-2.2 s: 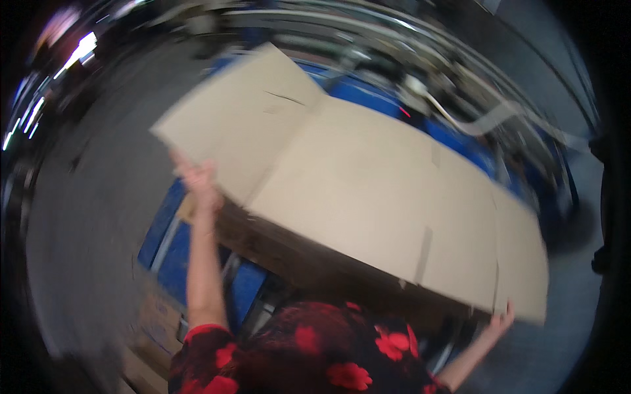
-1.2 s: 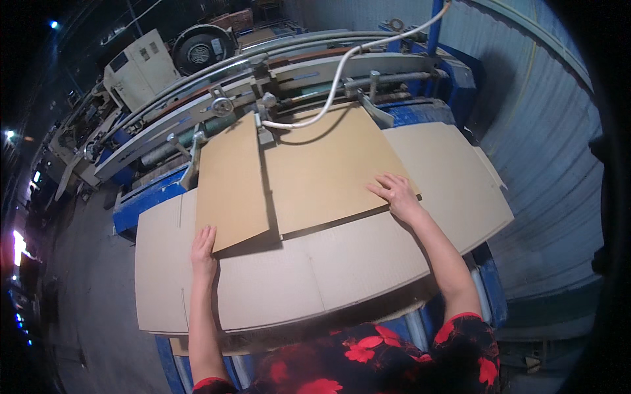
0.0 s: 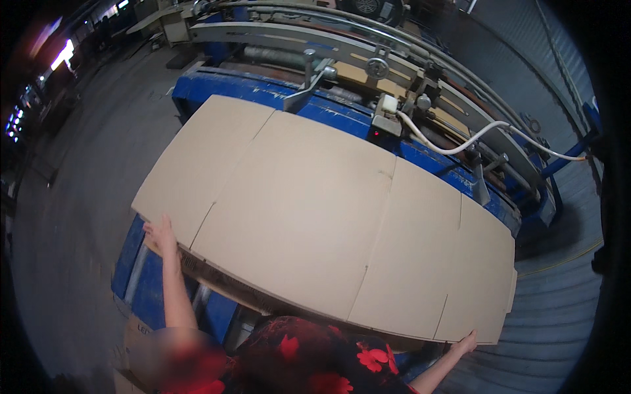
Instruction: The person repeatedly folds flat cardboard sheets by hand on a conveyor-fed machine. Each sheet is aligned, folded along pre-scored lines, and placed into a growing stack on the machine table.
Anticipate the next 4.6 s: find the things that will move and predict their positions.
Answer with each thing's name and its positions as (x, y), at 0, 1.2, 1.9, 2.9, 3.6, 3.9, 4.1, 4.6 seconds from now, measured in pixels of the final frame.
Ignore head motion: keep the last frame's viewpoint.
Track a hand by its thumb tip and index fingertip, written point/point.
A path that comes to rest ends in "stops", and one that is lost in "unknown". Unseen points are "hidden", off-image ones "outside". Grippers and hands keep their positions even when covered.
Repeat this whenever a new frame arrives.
brown cardboard box blank: (330, 217) (361, 249) (389, 165) (399, 99) hidden hidden hidden hidden
brown cardboard box blank: hidden hidden (353, 249) (349, 227) (368, 240) (374, 240) (374, 254) (375, 219)
left hand: (165, 215)/(145, 221) (213, 265)/(213, 247) (292, 166)/(316, 156) (162, 210)/(144, 215) (135, 190)/(138, 184) (143, 171)/(146, 162) (166, 210)/(170, 200) (251, 226)/(273, 213)
right hand: (475, 330)/(471, 339) (428, 338)/(438, 322) (449, 244)/(442, 220) (469, 334)/(470, 337) (482, 334)/(482, 331) (489, 320)/(492, 314) (475, 336)/(484, 327) (438, 302)/(435, 281)

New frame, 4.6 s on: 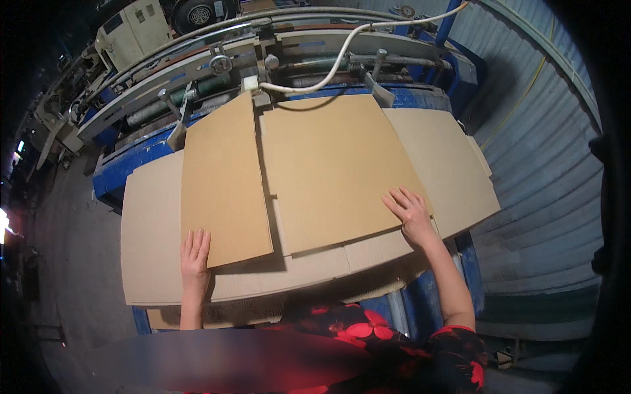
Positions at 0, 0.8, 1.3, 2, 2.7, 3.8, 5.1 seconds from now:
brown cardboard box blank: (291, 182) (266, 94) (258, 71) hidden hidden hidden hidden
brown cardboard box blank: (306, 266) (306, 266) (306, 266) (241, 218) (264, 234) (277, 111) hidden
brown cardboard box blank: hidden hidden hidden hidden (126, 260) (126, 260) (239, 227)
left hand: (201, 255)/(207, 234) (205, 152)/(205, 134) (152, 296)/(144, 305) (153, 261)/(138, 274) (185, 288)/(184, 282) (202, 166)/(209, 146) (159, 278)/(145, 292)
right hand: (405, 214)/(386, 198) (369, 111)/(358, 98) (468, 210)/(470, 209) (422, 168)/(416, 161) (454, 223)/(448, 215) (374, 130)/(363, 120) (468, 202)/(471, 203)

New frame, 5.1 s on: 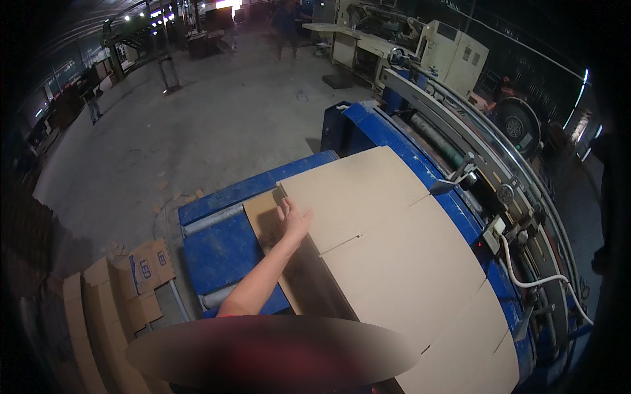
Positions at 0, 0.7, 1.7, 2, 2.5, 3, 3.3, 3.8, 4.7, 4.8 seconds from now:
brown cardboard box blank: (419, 291) (442, 303) (490, 307) (505, 273) (521, 229) (521, 229) hidden hidden hidden hidden
brown cardboard box blank: hidden hidden (457, 308) (457, 308) (457, 308) (435, 299) (419, 283) (420, 292) (467, 307) (469, 304)
left hand: (315, 211)/(290, 197) (318, 220)/(302, 200) (386, 249)/(410, 252) (413, 234)/(436, 236) (427, 218)/(438, 210) (296, 208)/(275, 200) (310, 208)/(282, 195) (328, 205)/(328, 199) (367, 265)/(392, 267) (369, 266)/(395, 268)
right hand: outside outside (453, 382)/(462, 362) (478, 353)/(484, 335) (501, 337)/(510, 323) outside outside outside (453, 392)/(462, 376) (457, 390)/(466, 374)

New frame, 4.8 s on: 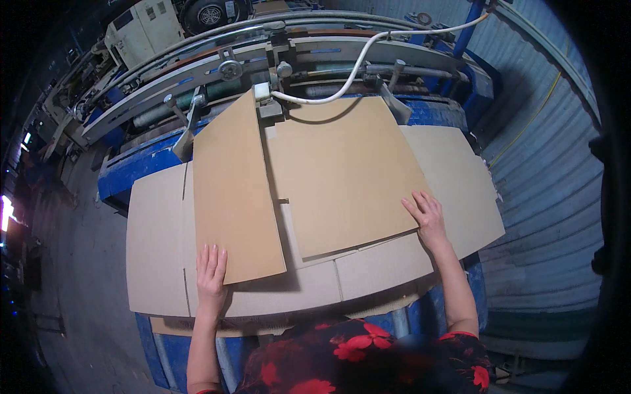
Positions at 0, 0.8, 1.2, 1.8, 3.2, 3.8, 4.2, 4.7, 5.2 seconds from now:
brown cardboard box blank: (299, 189) (274, 109) (255, 86) hidden hidden hidden hidden hidden hidden
brown cardboard box blank: (314, 278) (314, 278) (314, 278) (254, 227) (299, 235) (293, 135) (269, 99) (246, 85) hidden
brown cardboard box blank: hidden hidden hidden hidden hidden (298, 226) (298, 226) (298, 226) (270, 217)
left hand: (216, 271)/(225, 250) (214, 158)/(219, 137) (161, 283)/(142, 283) (165, 290)/(151, 304) (205, 299)/(197, 281) (202, 202)/(213, 176) (218, 147)/(221, 129) (157, 300)/(142, 307) (159, 291)/(147, 310)
right hand: (420, 214)/(405, 200) (387, 125)/(375, 115) (468, 192)/(473, 181) (462, 200)/(463, 197) (423, 265)/(409, 249) (396, 166)/(377, 152) (378, 118)/(366, 109) (479, 208)/(486, 202) (483, 217)/(493, 219)

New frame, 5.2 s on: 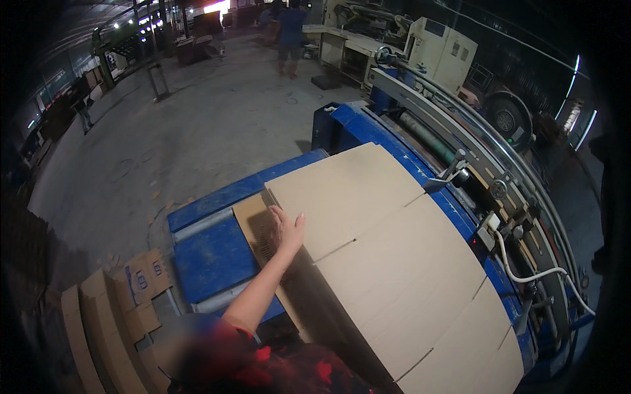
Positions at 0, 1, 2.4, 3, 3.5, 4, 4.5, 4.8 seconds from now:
brown cardboard box blank: (409, 286) (431, 322) (508, 223) (508, 223) hidden hidden hidden hidden
brown cardboard box blank: hidden hidden (424, 302) (412, 293) (441, 315) (431, 325) (472, 279) (484, 252)
left hand: (301, 215)/(271, 205) (310, 261)/(321, 241) (357, 209)/(365, 193) (290, 203)/(262, 193) (314, 152)/(299, 125) (325, 270)/(342, 260) (393, 240)/(420, 240) (425, 220)/(446, 221)
right hand: outside outside (489, 383)/(501, 375) outside outside outside (473, 368)/(480, 350) (498, 330)/(502, 315)

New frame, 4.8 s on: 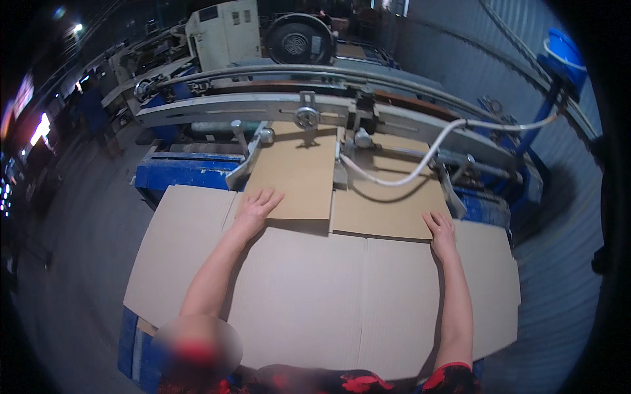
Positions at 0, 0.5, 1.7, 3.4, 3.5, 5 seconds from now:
brown cardboard box blank: (345, 187) (339, 145) hidden hidden hidden hidden
brown cardboard box blank: (330, 291) (330, 291) (334, 315) (337, 141) (337, 141) hidden
brown cardboard box blank: hidden hidden hidden (299, 276) (299, 276) (313, 305)
left hand: (260, 213)/(280, 195) (172, 282)/(158, 268) (125, 278)/(123, 263) (184, 272)/(170, 254) (174, 282)/(156, 269) (129, 298)/(111, 278)
right hand: (435, 230)/(426, 216) (485, 299)/(497, 287) (488, 335)/(493, 325) (460, 253)/(460, 236) (459, 256)/(459, 239) (489, 336)/(493, 326)

